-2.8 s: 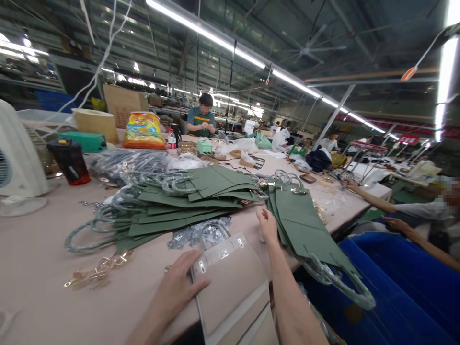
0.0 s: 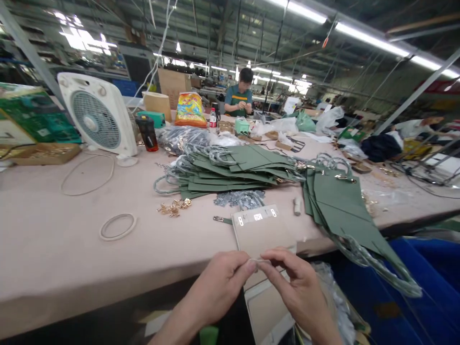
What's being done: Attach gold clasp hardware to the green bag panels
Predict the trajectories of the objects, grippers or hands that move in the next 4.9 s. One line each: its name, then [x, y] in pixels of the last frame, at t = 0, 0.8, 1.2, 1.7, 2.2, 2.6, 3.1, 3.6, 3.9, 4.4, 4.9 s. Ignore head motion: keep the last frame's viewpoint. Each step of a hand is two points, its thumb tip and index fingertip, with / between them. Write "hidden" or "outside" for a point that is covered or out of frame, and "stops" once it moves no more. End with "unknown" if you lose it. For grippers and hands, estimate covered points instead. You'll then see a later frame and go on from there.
strip of pale adhesive tape: [257, 263] [261, 261] [263, 262] [254, 250] [250, 243] [249, 241] [250, 237] [238, 230] [238, 230] [235, 235] [229, 241]
left hand: [257, 262]/[251, 282] [261, 263]/[260, 277] [261, 263]/[257, 280] [256, 243]/[255, 255] [250, 239]/[252, 247] [249, 240]/[252, 247] [251, 236]/[256, 239] [239, 229]/[234, 217] [239, 230]/[232, 215] [239, 235]/[238, 222] [225, 240]/[228, 251]
right hand: [262, 267]/[261, 262] [267, 270]/[258, 258] [266, 268]/[263, 270] [282, 264]/[278, 266] [276, 208]/[277, 211] [272, 210]/[273, 214] [272, 212]/[268, 205] [270, 207]/[269, 206] [254, 212]/[250, 208] [239, 233]/[233, 234] [232, 245]/[228, 232]

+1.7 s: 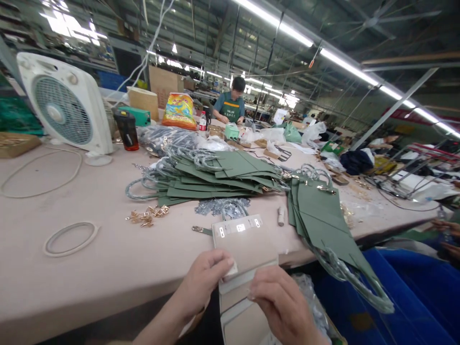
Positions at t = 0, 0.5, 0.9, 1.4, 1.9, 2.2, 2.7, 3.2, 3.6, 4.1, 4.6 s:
strip of pale adhesive tape: [230, 271] [229, 259] [229, 257] [230, 252] [218, 244] [217, 244] [212, 251] [204, 260] [192, 263] [164, 282] [192, 274]
left hand: [234, 261]/[232, 275] [230, 254]/[231, 263] [229, 254]/[232, 262] [231, 251]/[236, 254] [219, 242]/[215, 228] [218, 244]/[213, 226] [218, 250]/[218, 235] [201, 257]/[203, 269] [189, 267]/[192, 278] [175, 273]/[173, 288] [196, 265]/[198, 274]
right hand: [260, 288]/[255, 291] [259, 219]/[260, 222] [255, 221]/[257, 224] [255, 223]/[253, 214] [254, 217]/[254, 216] [235, 224]/[233, 218] [217, 247]/[211, 249] [208, 263]/[204, 247] [197, 268]/[190, 264] [180, 273]/[180, 282] [237, 257]/[235, 261]

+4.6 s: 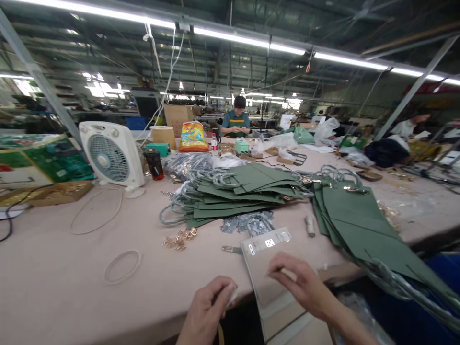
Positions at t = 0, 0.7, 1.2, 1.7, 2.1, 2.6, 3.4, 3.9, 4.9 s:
strip of pale adhesive tape: [232, 295] [258, 275] [259, 277] [260, 279] [231, 268] [216, 286] [200, 306] [208, 316] [230, 304]
left hand: [234, 285]/[236, 296] [256, 268]/[259, 279] unknown
right hand: [272, 275]/[271, 280] [267, 242]/[269, 245] unknown

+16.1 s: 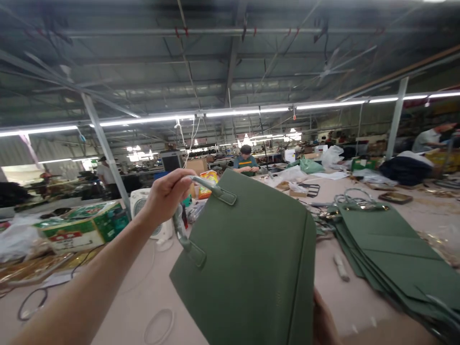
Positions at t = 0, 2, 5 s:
green bag panel with beige backing: [252, 264] outside [378, 252]
green bag panel with handles: hidden [276, 225] [319, 310]
left hand: [189, 179]/[196, 180] outside [304, 309]/[307, 300]
right hand: [309, 281]/[282, 286] [412, 307]/[398, 277] [319, 288]/[322, 285]

